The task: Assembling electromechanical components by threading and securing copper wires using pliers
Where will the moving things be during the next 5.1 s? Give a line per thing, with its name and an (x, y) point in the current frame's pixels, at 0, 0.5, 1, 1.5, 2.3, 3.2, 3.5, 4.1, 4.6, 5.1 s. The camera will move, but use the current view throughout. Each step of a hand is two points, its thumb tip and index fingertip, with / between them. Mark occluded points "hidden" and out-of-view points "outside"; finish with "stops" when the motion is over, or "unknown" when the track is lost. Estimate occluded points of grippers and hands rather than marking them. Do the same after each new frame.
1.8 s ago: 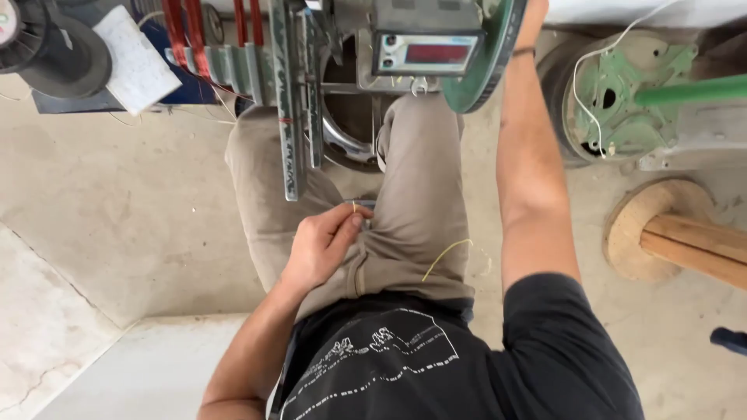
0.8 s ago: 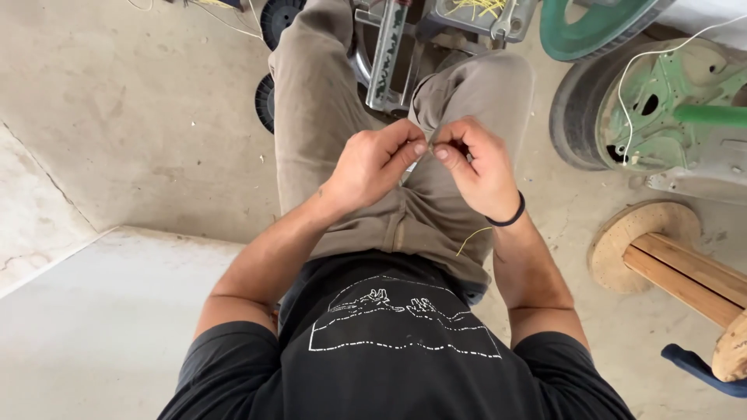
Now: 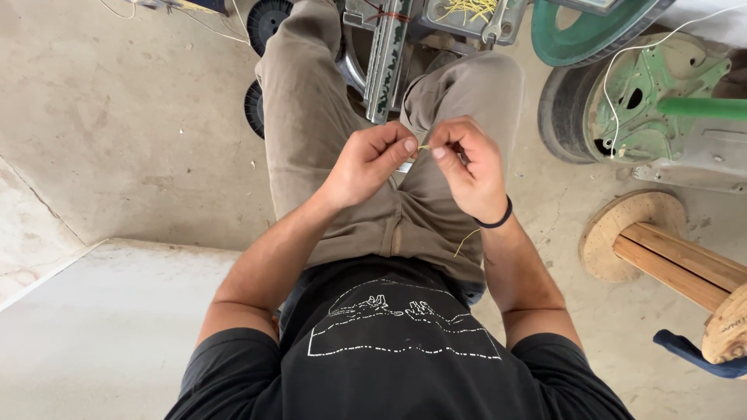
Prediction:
yellow tie string: (424, 147) (422, 147) (423, 146) (421, 146) (419, 149) (425, 150) (438, 150) (460, 180) (399, 189) (480, 172)
left hand: (413, 143)/(415, 157) (414, 150)/(415, 156) (410, 143)/(414, 148) (417, 143)/(420, 136) (407, 150)/(408, 146) (411, 155)/(409, 156) (411, 183)/(409, 177) (408, 263)/(409, 255) (362, 227)/(372, 223) (460, 181)/(446, 192)
right hand: (435, 141)/(428, 140) (430, 139)/(428, 158) (428, 156)/(435, 144) (426, 146)/(430, 145) (425, 146)/(426, 144) (437, 140)/(436, 139) (461, 122)/(458, 119) (504, 109)/(506, 102) (591, 124)/(595, 113) (494, 170)/(498, 164)

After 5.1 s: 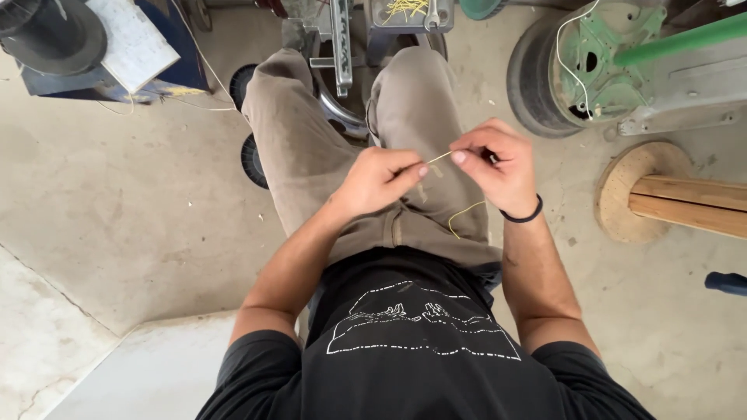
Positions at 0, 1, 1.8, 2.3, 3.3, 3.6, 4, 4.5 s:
yellow tie string: (439, 157) (409, 178) (323, 186) (308, 205) outside outside outside outside
left hand: (423, 170)/(414, 183) (372, 211)/(369, 207) (331, 182)/(340, 185) (352, 218)/(352, 215) (260, 104)/(265, 106) (237, 53)/(243, 56) outside outside
right hand: (451, 153)/(453, 146) (452, 151)/(452, 147) (344, 192)/(343, 173) (350, 236)/(326, 180) outside outside outside outside

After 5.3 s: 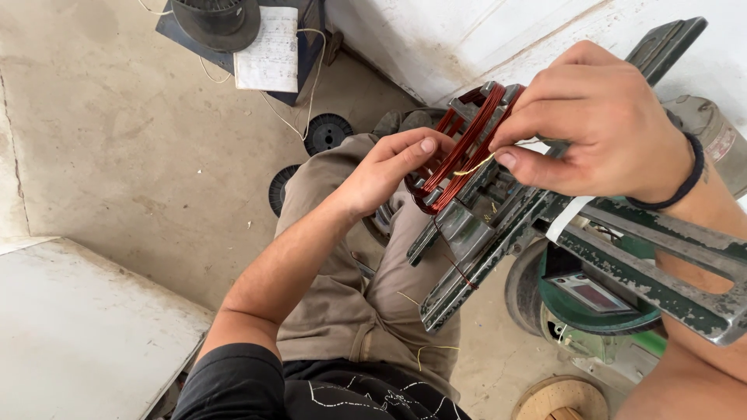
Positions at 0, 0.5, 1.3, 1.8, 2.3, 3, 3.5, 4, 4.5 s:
yellow tie string: (480, 163) (468, 165) (464, 154) (479, 146) (483, 129) (462, 145) (460, 128) (464, 142) (470, 141)
left hand: (429, 143)/(455, 151) (428, 143)/(454, 152) (426, 150)/(424, 168) (457, 121)/(462, 141) (466, 147)/(471, 146) (447, 146)/(450, 135) (437, 131)/(444, 132) (435, 117)/(424, 113) (462, 150)/(463, 133)
right hand: (503, 150)/(503, 145) (497, 135)/(499, 138) (481, 136)/(485, 134) (491, 151)/(502, 144) (490, 131)/(511, 110) (470, 158)/(481, 152) (469, 138)/(478, 129) (494, 173)/(495, 166) (478, 138)/(490, 131)

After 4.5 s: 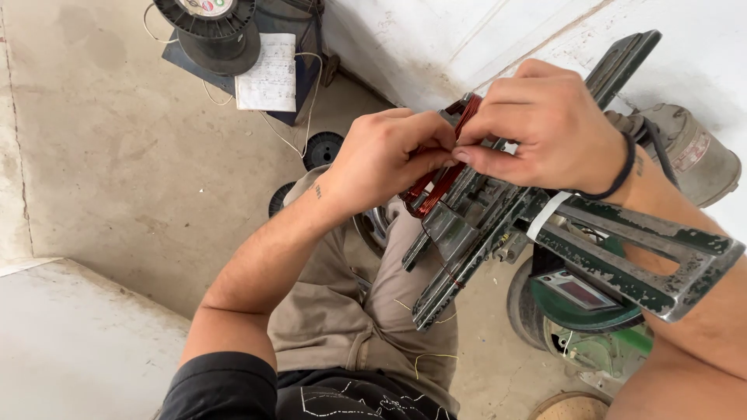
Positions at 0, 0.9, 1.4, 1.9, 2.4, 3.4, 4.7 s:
yellow tie string: (453, 152) (440, 146) (446, 143) (457, 135) (438, 150) stops
left hand: (445, 161)/(445, 145) (431, 146)/(434, 140) (432, 148)/(435, 145) (430, 169)/(429, 166) (375, 251)/(341, 236) outside outside
right hand: (461, 149)/(471, 142) (458, 147)/(461, 139) (467, 140)/(465, 135) (490, 104)/(493, 105) (483, 121)/(477, 111) (484, 114)/(485, 112) (480, 113)/(477, 109)

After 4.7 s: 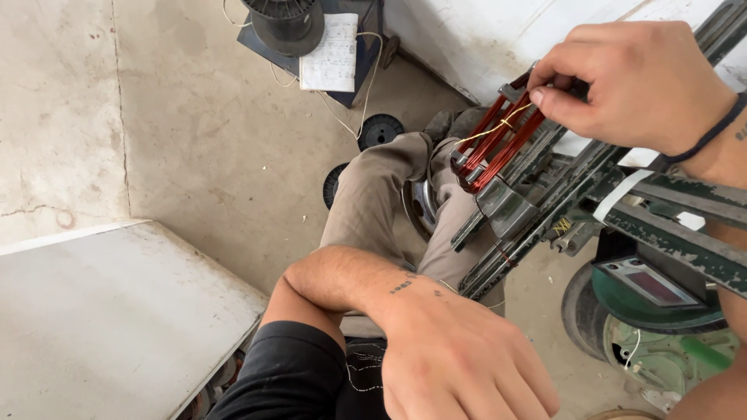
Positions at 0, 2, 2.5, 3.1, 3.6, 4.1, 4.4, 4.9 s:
yellow tie string: (502, 123) (550, 89) stops
yellow tie string: (449, 287) (449, 287) (449, 287) (476, 328) hidden hidden hidden hidden
left hand: outside/(443, 412) (399, 265)/(396, 238) (440, 292)/(445, 289) (468, 324)/(477, 305) (473, 129)/(480, 126) (577, 65)/(574, 59) (578, 57)/(569, 51) (579, 54)/(569, 48)
right hand: (553, 89)/(550, 84) outside (510, 318)/(520, 300) (479, 310)/(482, 311) (480, 192)/(483, 200) (555, 106)/(542, 80) (554, 98)/(540, 74) (555, 99)/(546, 76)

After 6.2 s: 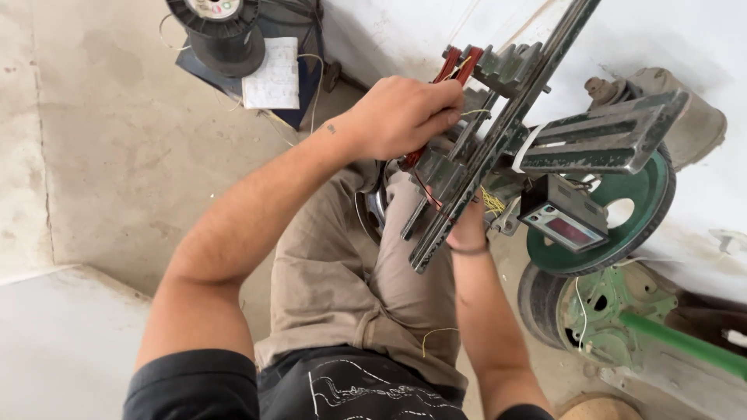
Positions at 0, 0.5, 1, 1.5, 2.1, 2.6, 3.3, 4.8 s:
yellow tie string: (473, 112) (467, 110) (472, 111) (471, 100) (466, 98) (460, 101) (464, 94) (463, 96)
left hand: (453, 113)/(445, 110) (444, 118)/(438, 116) (438, 118)/(439, 104) (424, 101)/(444, 103) (463, 110)/(468, 104) (448, 93)/(453, 88) (449, 97)/(458, 89) (455, 100)/(454, 92)
right hand: (446, 211)/(445, 193) (617, 149)/(602, 118) (504, 104)/(497, 97) (503, 91)/(493, 77) (480, 93)/(477, 79) (475, 111)/(473, 99) (477, 100)/(479, 86) (489, 103)/(482, 66)

